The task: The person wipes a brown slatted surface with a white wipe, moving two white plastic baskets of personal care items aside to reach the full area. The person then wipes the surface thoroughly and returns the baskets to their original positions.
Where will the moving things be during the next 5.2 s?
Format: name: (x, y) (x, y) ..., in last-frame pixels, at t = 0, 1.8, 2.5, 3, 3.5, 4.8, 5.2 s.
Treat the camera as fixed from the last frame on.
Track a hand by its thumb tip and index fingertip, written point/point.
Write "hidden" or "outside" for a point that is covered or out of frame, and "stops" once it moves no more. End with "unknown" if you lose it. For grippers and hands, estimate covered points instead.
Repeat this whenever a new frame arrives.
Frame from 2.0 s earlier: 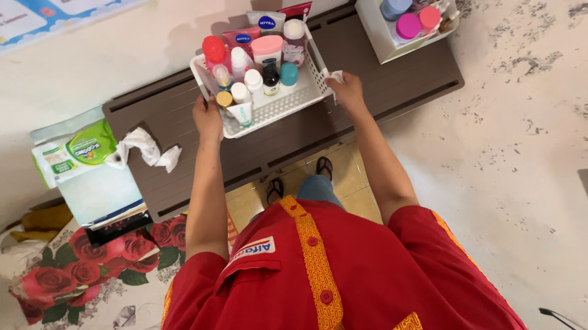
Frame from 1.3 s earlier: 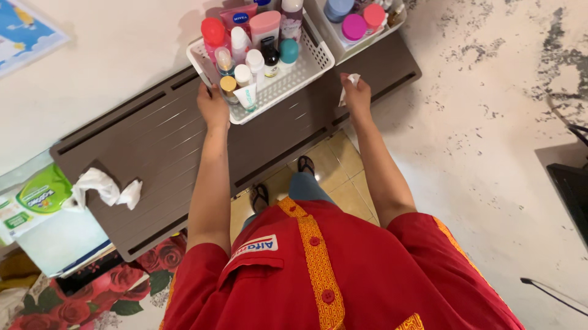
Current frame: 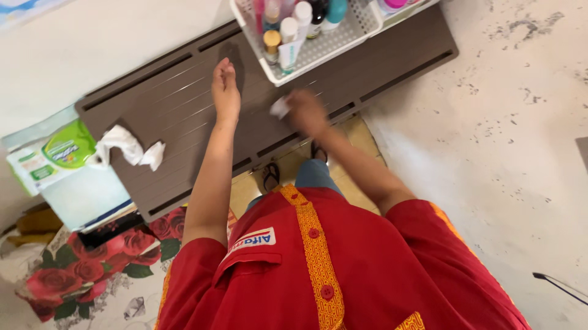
white wet wipe: (280, 107) (275, 142) (301, 98) (249, 136) (262, 113) (232, 141) (194, 152)
large crumpled white wipe: (131, 148) (131, 148) (131, 148) (131, 148) (161, 158) (153, 162) (136, 161)
small crumpled white wipe: (98, 158) (98, 158) (98, 158) (98, 158) (98, 158) (95, 197) hidden
left hand: (229, 68)/(227, 59) (254, 124)/(245, 113) (279, 110)/(278, 107) (230, 137)/(225, 133) (189, 165)/(163, 158) (150, 179)/(132, 176) (127, 170)/(107, 180)
right hand: (293, 113)/(289, 104) (289, 142)/(278, 138) (316, 102)/(302, 94) (258, 145)/(246, 138) (272, 121)/(258, 113) (247, 145)/(232, 143) (207, 157)/(190, 154)

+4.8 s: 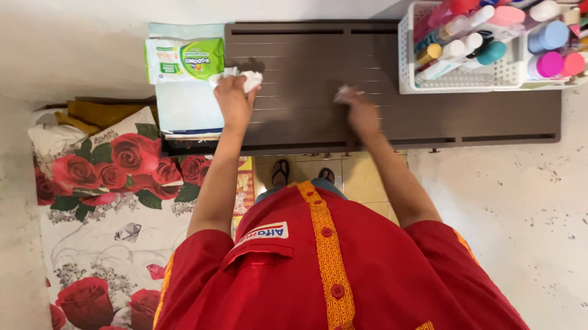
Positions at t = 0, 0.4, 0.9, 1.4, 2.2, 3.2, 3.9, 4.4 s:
white wet wipe: (345, 93) (307, 86) (345, 55) (318, 97) (404, 101) (322, 57) (345, 28) (238, 35)
large crumpled white wipe: (246, 81) (220, 73) (210, 76) (224, 71) (246, 63) (260, 69) (255, 71) (243, 83)
left hand: (258, 90)/(245, 79) (233, 73)/(206, 74) (218, 77)/(208, 69) (213, 69)/(221, 82) (246, 57)/(247, 58) (261, 63)/(257, 42) (259, 73)/(256, 64) (247, 81)/(240, 76)
right hand: (356, 104)/(344, 95) (316, 96)/(303, 86) (341, 68)/(341, 46) (331, 107)/(321, 95) (392, 103)/(403, 93) (310, 73)/(325, 47) (330, 37)/(343, 18) (240, 52)/(231, 31)

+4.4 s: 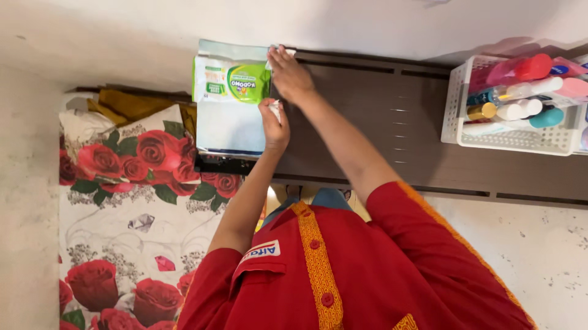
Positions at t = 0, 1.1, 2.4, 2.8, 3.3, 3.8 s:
white wet wipe: (278, 57) (410, 150) (391, 154) (282, 154) (361, 160) (286, 130)
large crumpled white wipe: (276, 110) (271, 135) (248, 145) (251, 137) (255, 128) (258, 119)
left hand: (280, 107)/(273, 101) (278, 130)/(280, 128) (253, 139)/(254, 134) (269, 132)/(262, 120) (267, 128)/(259, 112) (262, 120)/(264, 109)
right hand: (277, 74)/(272, 52) (401, 156)/(411, 141) (378, 163)/(385, 148) (281, 166)/(284, 147) (365, 165)/(360, 158) (284, 146)/(276, 134)

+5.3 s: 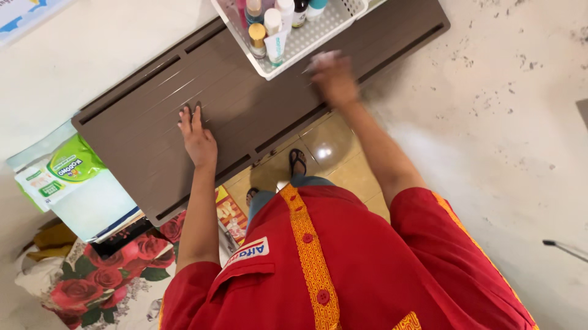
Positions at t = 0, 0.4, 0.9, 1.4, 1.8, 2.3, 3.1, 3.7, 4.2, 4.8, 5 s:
white wet wipe: (322, 61) (284, 102) (302, 77) (388, 22) (418, 4) (401, 16) (321, 97) (220, 106) (178, 138) (184, 184) (189, 192)
large crumpled white wipe: hidden (254, 96) (275, 95) (279, 96) (277, 98) (279, 98) (256, 118) (199, 191) (175, 224) (177, 229) (171, 228)
left hand: (202, 129)/(198, 106) (243, 88)/(247, 78) (270, 94)/(271, 83) (275, 92)/(276, 78) (265, 77)/(278, 87) (277, 82)/(282, 79) (253, 106)/(252, 92) (187, 178)/(184, 169) (161, 215)/(158, 209) (158, 223)/(157, 217) (149, 224)/(152, 216)
right hand: (316, 79)/(315, 66) (295, 115)/(288, 103) (314, 93)/(305, 80) (369, 40)/(377, 22) (404, 21)/outside (394, 34)/(402, 12) (327, 113)/(324, 96) (223, 130)/(217, 109) (193, 150)/(179, 140) (195, 180)/(187, 182) (192, 184)/(184, 187)

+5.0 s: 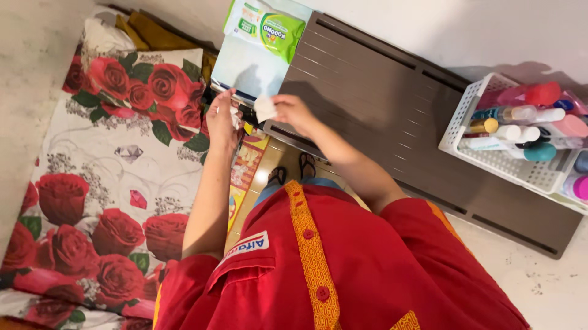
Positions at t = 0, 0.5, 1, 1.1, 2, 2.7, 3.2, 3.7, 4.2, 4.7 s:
white wet wipe: (266, 108) (311, 103) (315, 95) (305, 89) (318, 86) (312, 93) (314, 95) (299, 114) (301, 78) (318, 50)
large crumpled white wipe: (235, 117) (283, 114) (290, 108) (289, 110) (268, 106) (281, 107) (292, 98) (247, 110) (240, 121) (250, 129)
left hand: (229, 96)/(235, 93) (293, 95)/(299, 95) (301, 92)/(296, 96) (300, 93)/(294, 99) (272, 77)/(268, 84) (286, 77)/(286, 82) (304, 92)/(296, 87) (255, 104)/(250, 99) (245, 111)/(246, 115) (239, 114)/(249, 123)
right hand: (276, 107)/(267, 101) (316, 99)/(307, 94) (333, 100)/(331, 86) (334, 92)/(336, 78) (379, 80)/(378, 77) (340, 82)/(336, 82) (321, 85)/(325, 77) (317, 120)/(304, 112) (303, 102)/(301, 78) (304, 87)/(307, 60)

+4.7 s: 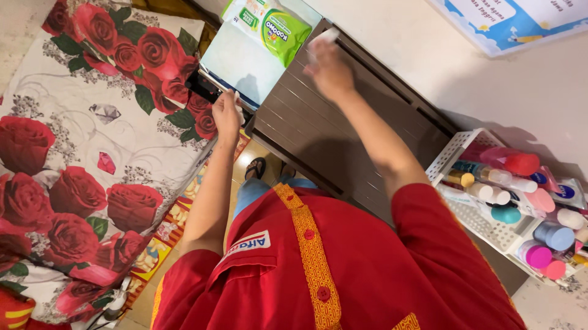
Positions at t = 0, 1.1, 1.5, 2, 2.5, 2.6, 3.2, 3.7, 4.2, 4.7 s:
white wet wipe: (323, 39) (398, 57) (368, 36) (331, 32) (408, 85) (394, 99) (322, 72) (331, 100) (326, 91) (329, 106)
large crumpled white wipe: (239, 107) (247, 92) (264, 69) (267, 68) (265, 56) (261, 54) hidden hidden hidden (302, 91)
left hand: (229, 90)/(239, 101) (246, 72)/(251, 73) (270, 59)/(274, 52) (275, 52)/(278, 46) (275, 46)/(279, 41) (273, 44)/(278, 40) (266, 45)/(268, 42) (252, 55)/(256, 46) (256, 47)/(259, 40) (322, 81)/(327, 74)
right hand: (302, 74)/(310, 48) (360, 54)/(387, 43) (342, 54)/(367, 33) (308, 56)/(335, 36) (376, 83)/(407, 82) (369, 101)/(399, 96) (291, 91)/(320, 77) (298, 109)/(325, 98) (307, 109)/(322, 95) (310, 124)/(325, 110)

